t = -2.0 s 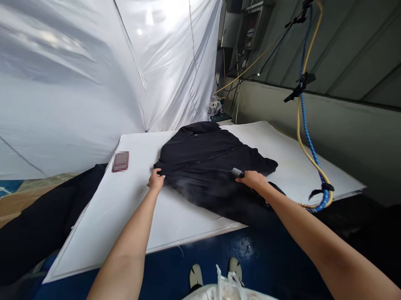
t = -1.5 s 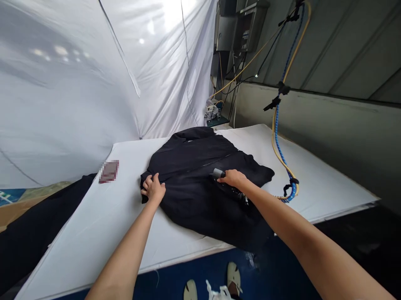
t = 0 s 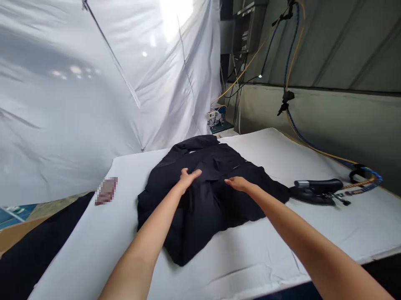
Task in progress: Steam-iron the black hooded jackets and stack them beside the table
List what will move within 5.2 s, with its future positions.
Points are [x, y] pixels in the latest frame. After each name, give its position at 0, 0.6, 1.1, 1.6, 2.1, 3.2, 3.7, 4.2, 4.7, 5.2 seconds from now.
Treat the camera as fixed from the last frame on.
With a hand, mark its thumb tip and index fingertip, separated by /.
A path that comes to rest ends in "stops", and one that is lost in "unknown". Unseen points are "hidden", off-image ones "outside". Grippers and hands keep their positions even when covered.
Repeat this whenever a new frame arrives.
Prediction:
black steam iron: [316, 193] [316, 193] [316, 193] [316, 193] [316, 193] [316, 193] [316, 193] [316, 193] [259, 192] [200, 192]
black hooded jacket: [207, 192] [200, 189] [201, 187] [201, 173] [191, 169] [210, 199] stops
left hand: [198, 174]/[189, 170] [173, 182]/[172, 171] [190, 169]/[190, 158] [173, 161]/[172, 155] [170, 160]/[170, 156] [181, 160]/[182, 153] [205, 188]/[199, 184] [225, 208]/[221, 195] [218, 197]/[219, 192] [148, 181]/[153, 176]
right hand: [224, 179]/[225, 181] [199, 189]/[198, 179] [193, 170]/[194, 161] [202, 147]/[201, 141] [200, 133]/[199, 132] [231, 188]/[232, 191] [213, 196]/[213, 185] [301, 188]/[295, 176] unknown

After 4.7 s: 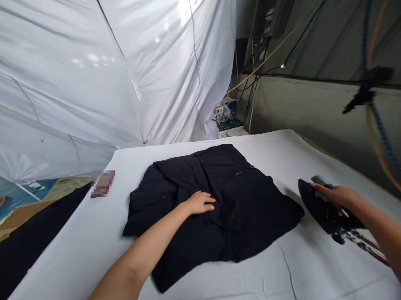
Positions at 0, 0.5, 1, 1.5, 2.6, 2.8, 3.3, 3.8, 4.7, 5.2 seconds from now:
black steam iron: [259, 207] [191, 200] [173, 154] [174, 167] [177, 181] [181, 177] [239, 178] [309, 200] [304, 204] [304, 204]
black hooded jacket: [213, 208] [213, 208] [213, 208] [213, 208] [213, 208] [213, 208] [213, 208] [213, 208] [199, 202] [197, 203]
left hand: [212, 206]/[214, 200] [138, 181]/[144, 175] [116, 182]/[120, 175] [125, 179]/[130, 173] [123, 176]/[130, 169] [125, 175]/[132, 168] [177, 169]/[183, 164] [210, 196]/[209, 180] [189, 210]/[199, 202] unknown

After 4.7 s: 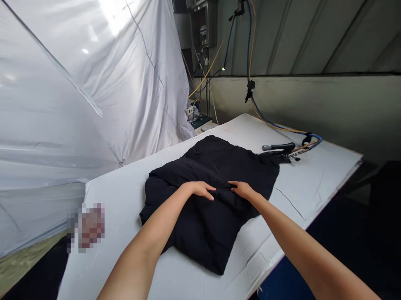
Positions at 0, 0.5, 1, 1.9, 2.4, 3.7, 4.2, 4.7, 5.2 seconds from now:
black hooded jacket: [210, 192] [209, 192] [208, 193] hidden outside hidden hidden hidden hidden

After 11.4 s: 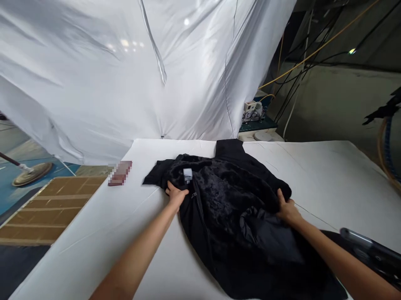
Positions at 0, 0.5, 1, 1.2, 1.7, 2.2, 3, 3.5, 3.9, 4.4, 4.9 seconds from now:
black steam iron: [373, 257] [373, 257] [373, 257] [373, 257] [373, 257] [373, 257] [373, 257] [373, 257] [367, 253] [305, 247] [284, 240]
black hooded jacket: [235, 212] [233, 180] [235, 195] [237, 181] [229, 179] [216, 190] [216, 196] [223, 189] stops
left hand: [186, 190]/[168, 181] [171, 169]/[174, 165] [181, 183]/[173, 174] [183, 167]/[181, 158] [172, 193]/[164, 185] [154, 193]/[157, 191] [281, 239]/[284, 222] [294, 242]/[290, 223] [277, 233]/[273, 220] [221, 235]/[223, 224] [192, 225]/[190, 210]
right hand: [271, 209]/[278, 190] [279, 165]/[285, 154] [239, 201]/[236, 186] [238, 180]/[235, 170] [264, 219]/[250, 204] [264, 247]/[252, 237] [322, 252]/[313, 235] [350, 253]/[339, 238] [366, 245]/[370, 241] [295, 243]/[304, 239] [270, 236]/[275, 227]

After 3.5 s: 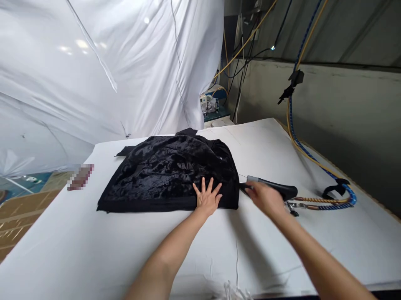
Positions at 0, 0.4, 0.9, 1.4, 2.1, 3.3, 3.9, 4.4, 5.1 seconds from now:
black steam iron: [273, 191] [268, 189] [228, 195] [216, 195] [186, 195] [129, 205] [107, 204] [133, 195] [120, 203]
left hand: [221, 194]/[220, 182] [210, 190]/[210, 183] [169, 203]/[173, 195] [147, 202]/[147, 191] [140, 199]/[143, 190] [103, 203]/[112, 188] [59, 196]/[70, 183] [66, 199]/[76, 193] [82, 193]/[91, 186]
right hand: [247, 189]/[246, 183] [259, 182]/[266, 180] [213, 191]/[225, 189] [198, 191]/[208, 187] [170, 194]/[182, 188] [102, 205]/[121, 197] [77, 205]/[100, 198] [104, 195]/[125, 189] [94, 202]/[116, 197]

